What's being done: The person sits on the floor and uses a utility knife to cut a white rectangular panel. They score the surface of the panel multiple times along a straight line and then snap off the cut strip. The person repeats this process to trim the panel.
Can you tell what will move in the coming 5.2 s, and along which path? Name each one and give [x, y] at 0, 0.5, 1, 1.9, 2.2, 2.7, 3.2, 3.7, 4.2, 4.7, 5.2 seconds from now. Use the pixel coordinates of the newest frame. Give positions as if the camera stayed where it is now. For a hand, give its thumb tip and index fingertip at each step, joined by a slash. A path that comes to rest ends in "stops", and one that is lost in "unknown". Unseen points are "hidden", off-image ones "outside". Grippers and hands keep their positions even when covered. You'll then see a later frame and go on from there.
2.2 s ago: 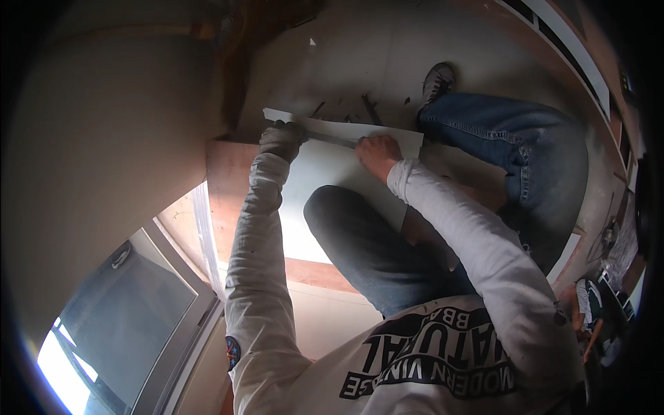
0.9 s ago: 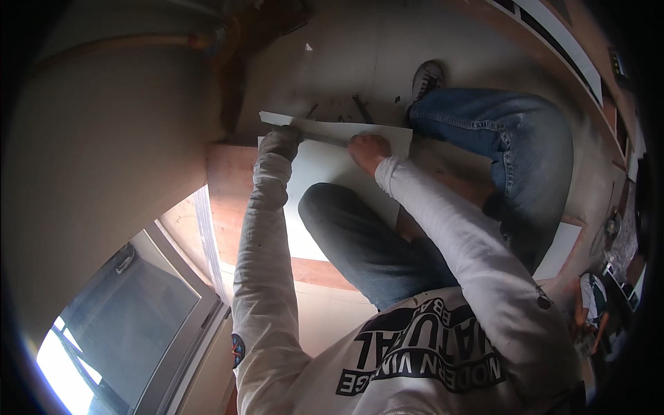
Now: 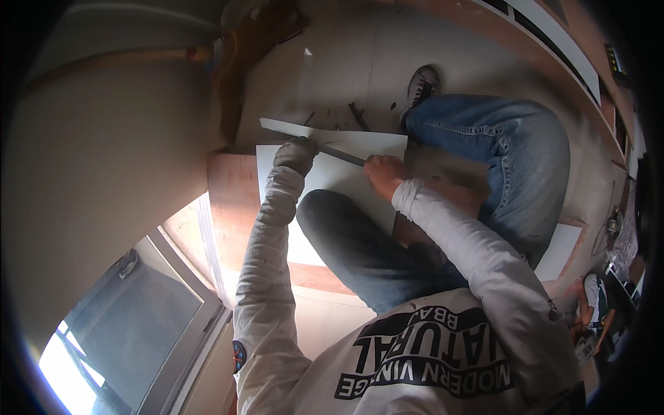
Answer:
flat metal file: [324, 149] [325, 149] [315, 177] [381, 198] [378, 204] [370, 238] [376, 222] [352, 227] [365, 226] [376, 197] [366, 209]
left hand: [314, 150]/[311, 150] [309, 149]/[309, 146] [255, 150]/[249, 143] [287, 185]/[263, 176] [286, 183]/[265, 175] [282, 184]/[262, 175] [287, 183]/[266, 175] [298, 168]/[256, 169] [286, 148]/[258, 164] [252, 153]/[243, 155] [255, 154]/[243, 156]
right hand: [375, 172]/[375, 171] [369, 168]/[370, 167] [355, 187]/[347, 172] [408, 224]/[407, 214] [394, 232]/[390, 230] [384, 257]/[387, 257] [383, 248]/[386, 251] [369, 252]/[369, 250] [383, 264]/[381, 260] [385, 239]/[380, 240] [377, 249]/[374, 250]

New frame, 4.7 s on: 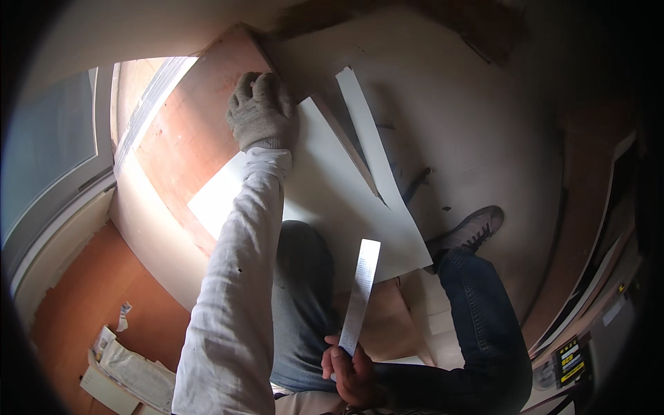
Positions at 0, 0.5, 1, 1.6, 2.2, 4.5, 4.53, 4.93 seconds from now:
flat metal file: [359, 298] [339, 297] [336, 294] [337, 292] [338, 292] [336, 294] [334, 296] [379, 276]
left hand: [287, 90]/[274, 78] [288, 94]/[273, 78] [287, 95]/[272, 79] [289, 95]/[273, 78] [288, 95]/[273, 79] [285, 94]/[271, 79] [285, 94]/[271, 79] [302, 94]/[291, 75]
right hand: [335, 349]/[327, 340] [319, 347]/[313, 339] [315, 343]/[309, 335] [315, 342]/[309, 335] [315, 342]/[309, 335] [316, 344]/[310, 332] [315, 345]/[311, 332] [372, 325]/[384, 311]

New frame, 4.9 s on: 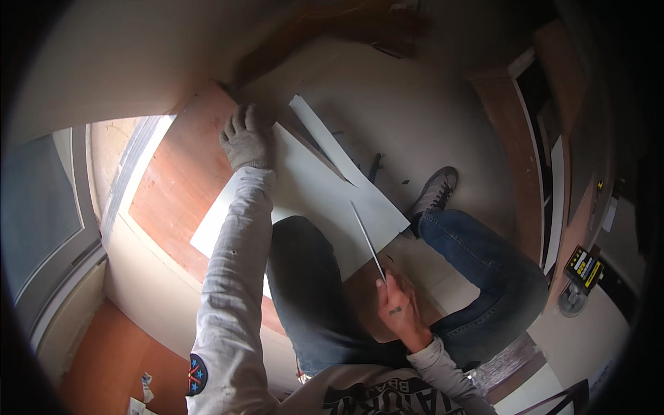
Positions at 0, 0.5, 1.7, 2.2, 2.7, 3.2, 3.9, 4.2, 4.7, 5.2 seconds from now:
flat metal file: [369, 244] [368, 216] [331, 186] [335, 180] [335, 181] [334, 179] [340, 184] [336, 184] [343, 189] [345, 183]
left hand: [269, 124]/[258, 112] [328, 155]/[321, 151] [316, 164]/[313, 149] [321, 161]/[306, 155] [326, 167]/[312, 162] [329, 163]/[314, 161] [332, 172]/[322, 166] [324, 164]/[321, 155] [329, 185]/[336, 183] [325, 179]/[330, 178]
right hand: [379, 286]/[385, 272] [381, 259]/[387, 245] [355, 238]/[355, 237] [365, 228]/[364, 226] [367, 239]/[369, 235] [366, 230]/[367, 228] [372, 235]/[372, 232] [362, 240]/[364, 234] [372, 246]/[374, 242] [379, 235]/[378, 233]

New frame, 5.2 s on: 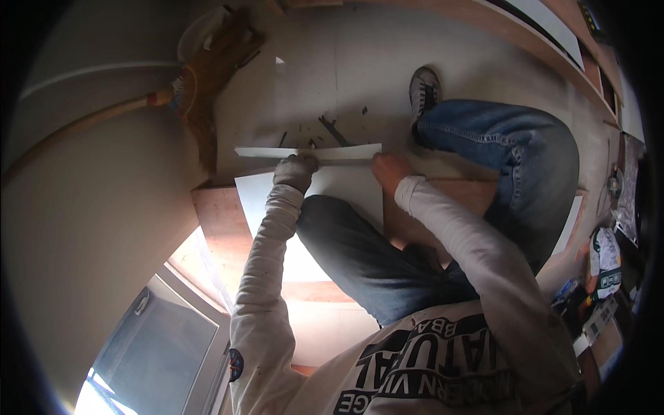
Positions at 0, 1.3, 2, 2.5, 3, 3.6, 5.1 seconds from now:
flat metal file: [320, 162] [332, 165] [331, 165] [350, 92] [377, 69] [375, 85] [313, 177]
long white laminate strip: [310, 153] [310, 153] [310, 153] [320, 154] [312, 141] [337, 94] [304, 62]
left hand: [307, 172]/[311, 167] [320, 169]/[323, 167] [318, 170]/[318, 167] [342, 153]/[340, 135] [370, 157]/[371, 154] [372, 131]/[373, 128] [292, 172]/[294, 169]
right hand: [382, 171]/[382, 170] [392, 181]/[392, 179] [388, 178]/[388, 175] [392, 123]/[391, 121] [426, 128]/[428, 132] [422, 134]/[427, 140] [351, 198]/[352, 192]

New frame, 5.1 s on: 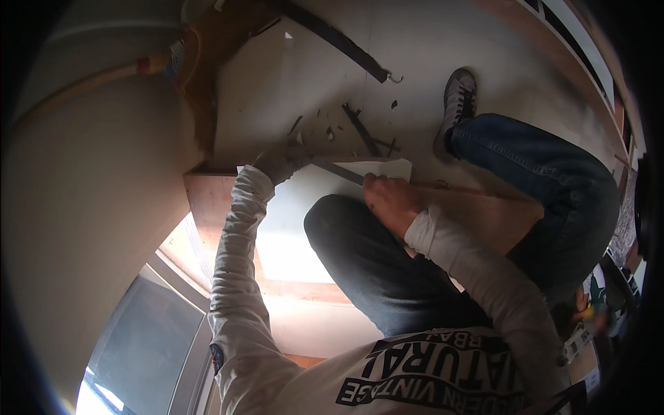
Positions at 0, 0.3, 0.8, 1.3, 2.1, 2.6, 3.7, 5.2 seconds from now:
flat metal file: [332, 168] [334, 168] [338, 168] [342, 168] [344, 164] [354, 164] stops
left hand: [307, 159]/[308, 156] [309, 159]/[309, 156] [313, 162]/[312, 157] [322, 158]/[319, 157] [309, 162]/[307, 162] [330, 160]/[333, 156] stops
right hand: [373, 197]/[376, 192] [375, 195]/[378, 189] [380, 193]/[382, 188] [386, 191]/[386, 187] [389, 184]/[390, 181] [398, 186]/[399, 183] [393, 181]/[393, 177] [394, 187]/[396, 184]

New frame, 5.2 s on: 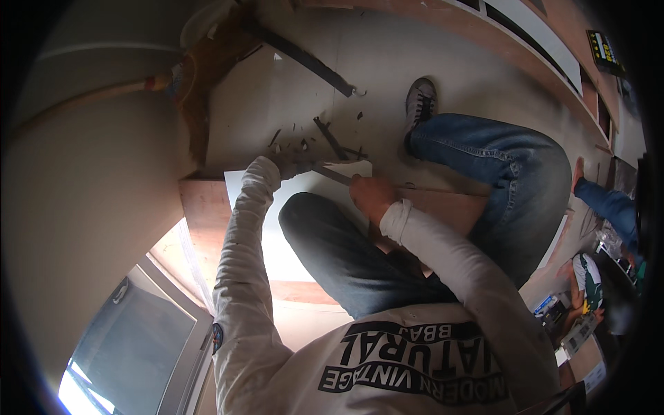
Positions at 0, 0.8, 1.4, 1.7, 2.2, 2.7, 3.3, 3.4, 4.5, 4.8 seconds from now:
flat metal file: [324, 171] [334, 168] [333, 164] [340, 167] stops
left hand: [304, 168]/[306, 165] [301, 173]/[301, 172] [287, 173]/[283, 174] [289, 174]/[285, 176] [291, 175]/[285, 177] [291, 179]/[285, 180] [289, 178]/[284, 180] [289, 178]/[284, 180] [291, 179]/[286, 177] [292, 179]/[288, 174]
right hand: [360, 189]/[362, 186] [370, 187]/[371, 183] [370, 183]/[371, 179] [375, 190]/[375, 189] [383, 184]/[382, 182] [382, 184]/[381, 185] [381, 179]/[381, 180] stops

